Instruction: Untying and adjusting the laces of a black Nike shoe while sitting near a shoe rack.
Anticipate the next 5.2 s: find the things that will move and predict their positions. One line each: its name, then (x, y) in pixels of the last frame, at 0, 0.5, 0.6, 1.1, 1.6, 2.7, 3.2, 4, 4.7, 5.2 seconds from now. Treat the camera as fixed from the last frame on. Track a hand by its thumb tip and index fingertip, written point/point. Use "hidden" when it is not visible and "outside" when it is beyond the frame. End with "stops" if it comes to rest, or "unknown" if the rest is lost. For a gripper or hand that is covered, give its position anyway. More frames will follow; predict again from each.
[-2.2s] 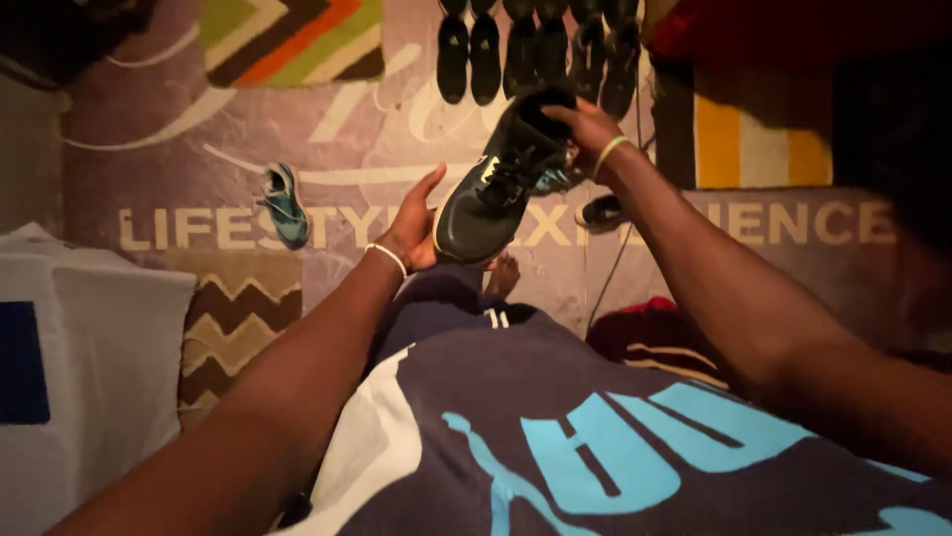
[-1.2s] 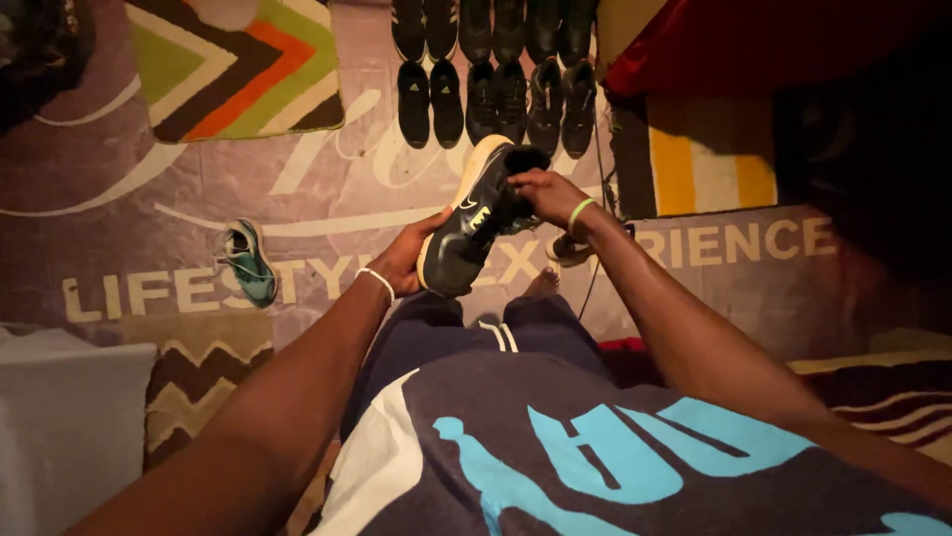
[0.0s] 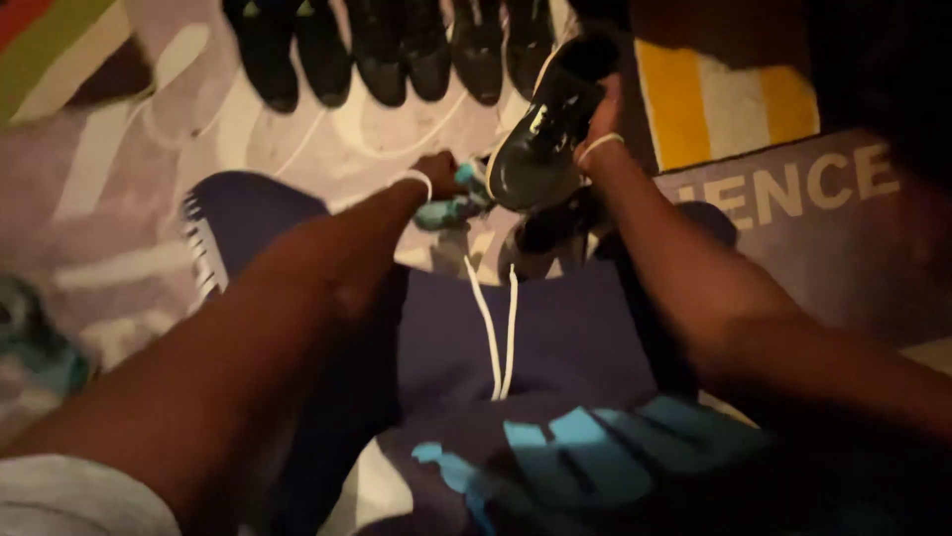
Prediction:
black Nike sneaker: (550, 127) (570, 146) (573, 156) (535, 145) (546, 174) (564, 185) (560, 176) (465, 214) stops
black Nike sneaker with loose lace: (547, 235) (547, 235) (547, 235) (547, 235) (547, 235) (547, 235) (598, 252) (596, 231) (525, 270) (428, 343)
teal sneaker: (454, 199) (436, 182) (393, 146) hidden hidden hidden hidden hidden (306, 317) (306, 317)
left hand: (466, 194)/(451, 168) (440, 169)/(428, 161) (394, 132)/(378, 129) (149, 274)/(142, 259) (197, 320)/(196, 308) (562, 175)/(557, 170) (542, 158)/(545, 149) (546, 200)/(537, 180) (464, 266)/(452, 263) (366, 345)/(345, 334)
right hand: (606, 77)/(572, 80) (599, 91)/(579, 111) (599, 108)/(580, 126) (564, 92)/(556, 98) (570, 152)/(574, 143) (649, 179)/(653, 181) (643, 190)/(642, 214) (619, 201)/(614, 208) (580, 222)/(581, 225) (490, 272)/(489, 266)

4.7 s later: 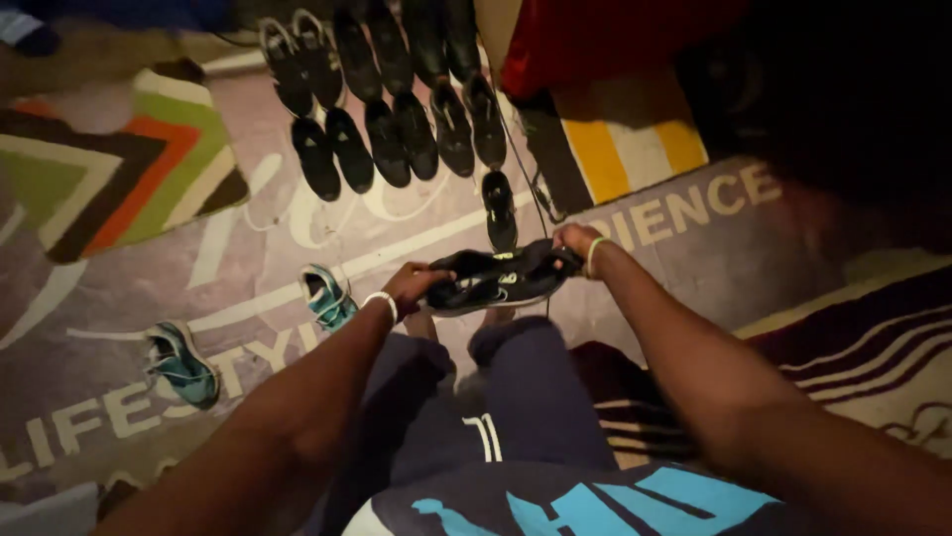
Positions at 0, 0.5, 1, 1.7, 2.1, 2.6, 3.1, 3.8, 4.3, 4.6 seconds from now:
black Nike sneaker with loose lace: (495, 280) (406, 332) (356, 337) (312, 260) (292, 225) (260, 208) (266, 212) (294, 242) (312, 251) (269, 262)
left hand: (447, 277)/(438, 277) (351, 340)/(334, 331) (291, 303)/(299, 301) (259, 217)/(274, 232) (260, 197)/(216, 206) (238, 181)/(190, 197) (251, 198)/(201, 209) (278, 225)/(235, 217) (285, 229)/(266, 217) (204, 255)/(275, 237)
right hand: (554, 243)/(554, 245) (466, 281)/(466, 277) (404, 317)/(371, 267) (304, 207)/(322, 197) (281, 192)/(322, 161) (275, 202)/(284, 158) (280, 200)/(282, 176) (319, 211)/(304, 195) (306, 196)/(332, 193) (279, 178)/(292, 202)

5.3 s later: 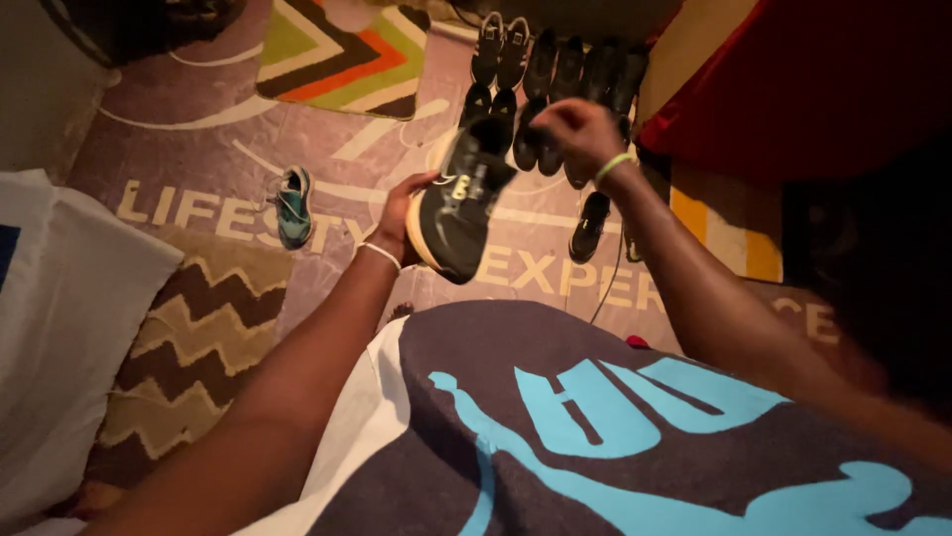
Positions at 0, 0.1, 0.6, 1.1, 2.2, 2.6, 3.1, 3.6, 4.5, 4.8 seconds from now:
black Nike sneaker with loose lace: (461, 197) (439, 190) (459, 171) (467, 185) (454, 176) (435, 168) (346, 154) (383, 145) (419, 198) (411, 205)
black shoelace: hidden hidden (503, 191) (504, 200) (492, 192) (490, 172) (491, 177) (439, 201) (501, 151) (498, 150)
left hand: (433, 174)/(465, 187) (409, 172)/(445, 180) (417, 152)/(461, 150) (438, 158)/(477, 163) (417, 151)/(461, 153) (398, 149)/(439, 148) (293, 155)/(333, 139) (342, 133)/(392, 123) (381, 168)/(420, 170) (375, 179)/(411, 179)
right hand: (538, 121)/(539, 118) (593, 95)/(596, 110) (495, 179)/(498, 186) (499, 145)/(492, 115) (519, 125)/(511, 136) (521, 152)/(515, 159) (646, 115)/(639, 120) (482, 148)/(463, 164) (594, 59)/(583, 54) (620, 32)/(608, 29)

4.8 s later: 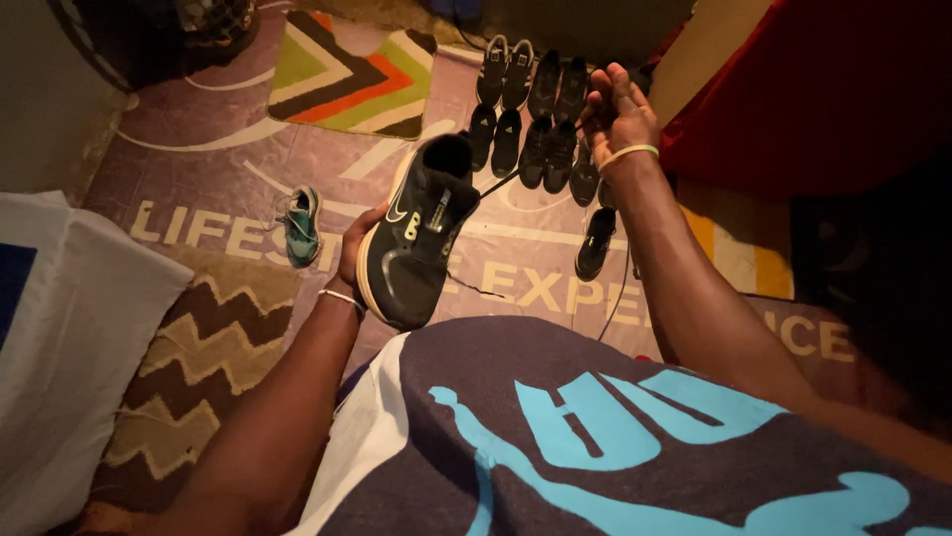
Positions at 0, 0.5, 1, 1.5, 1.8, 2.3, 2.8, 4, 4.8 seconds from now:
black Nike sneaker with loose lace: (419, 231) (418, 215) (419, 136) (422, 125) (427, 128) (423, 132) (434, 142) (454, 173) (461, 198)
black shoelace: (506, 179) (504, 233) (493, 256) (498, 267) (489, 262) (481, 262) (480, 270) (476, 284) (557, 106)
left hand: (385, 205)/(420, 206) (385, 194)/(425, 197) (399, 145)/(422, 129) (411, 146)/(426, 126) (415, 149)/(428, 132) (408, 152)/(425, 135) (415, 155)/(437, 141) (423, 162)/(463, 160) (430, 171)/(482, 173)
right hand: (625, 71)/(614, 67) (585, 72)/(582, 67) (470, 180)/(472, 177) (475, 176)/(480, 176) (475, 181)/(482, 179) (469, 184)/(475, 172) (467, 197)/(475, 180) (490, 161)/(485, 158) outside

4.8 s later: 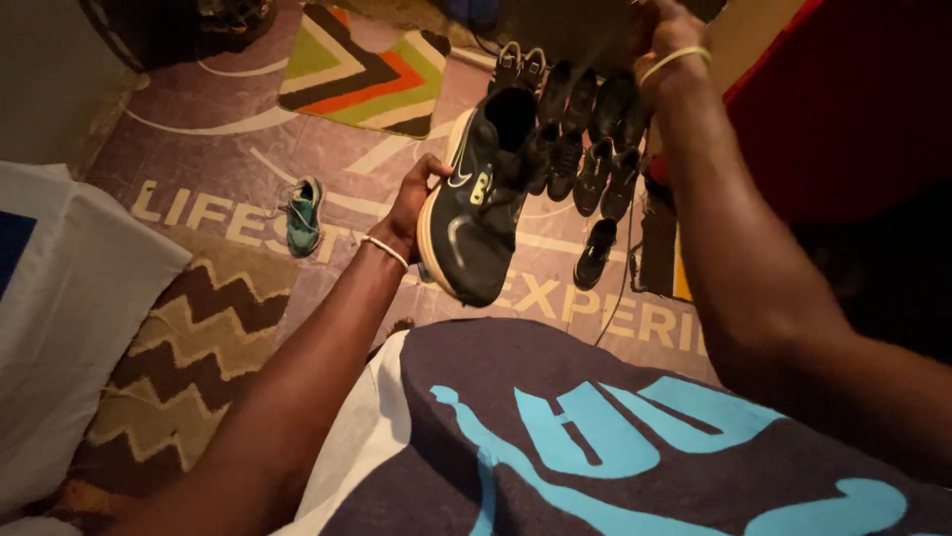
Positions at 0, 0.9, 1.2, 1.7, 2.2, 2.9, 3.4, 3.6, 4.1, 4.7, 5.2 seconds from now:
black Nike sneaker with loose lace: (476, 197) (434, 167) (415, 178) (394, 179) (309, 223) (142, 262) (42, 275) (42, 270) (40, 256) (200, 165) (403, 128)
black shoelace: (573, 112) (480, 253) (490, 209) (483, 210) (452, 227) (409, 233) (396, 232) (396, 231) (401, 217) (445, 212) (487, 215)
left hand: (447, 167)/(498, 173) (394, 155)/(447, 154) (377, 163)/(420, 165) (353, 170)/(398, 169) (265, 219)/(306, 208) (55, 267)/(78, 254) outside unknown
right hand: outside (497, 179)/(473, 215) (503, 210)/(497, 206) (510, 218)/(503, 215) (536, 227)/(528, 223) (613, 204)/(606, 198) (661, 196)/(653, 198) (684, 181)/(671, 183) (734, 195)/(721, 174) (738, 96)/(739, 94) (479, 165)/(475, 155)

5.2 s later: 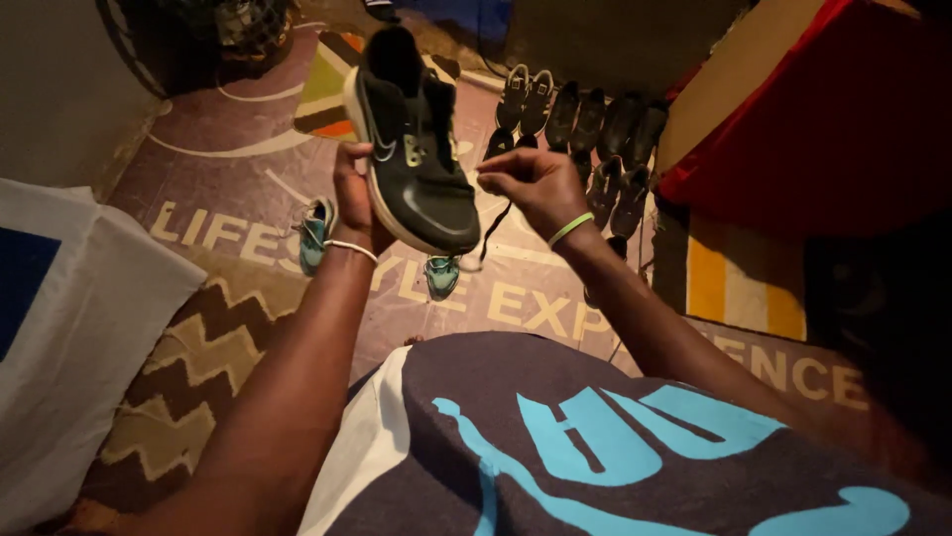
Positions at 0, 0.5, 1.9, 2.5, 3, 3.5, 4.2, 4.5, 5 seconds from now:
black Nike sneaker with loose lace: (412, 143) (423, 147) (486, 195) (478, 196) (474, 203) (461, 210) (430, 205) (436, 218) (430, 210)
black shoelace: (492, 226) (507, 233) (504, 273) (500, 266) (500, 272) (495, 247) (467, 260) (468, 276) (471, 261)
left hand: (364, 141)/(404, 129) (380, 143)/(416, 136) (457, 201)/(465, 206) (450, 188)/(463, 201) (446, 192)/(459, 205) (425, 183)/(465, 192) (388, 181)/(426, 183) (395, 192)/(428, 205) (390, 187)/(433, 190)
right hand: (485, 178)/(481, 168) (485, 192)/(481, 180) (501, 239)/(498, 229) (499, 239)/(493, 233) (492, 237)/(502, 252) (562, 124)/(561, 135) (527, 184)/(537, 204) (509, 150)/(494, 182) (503, 146)/(494, 163)

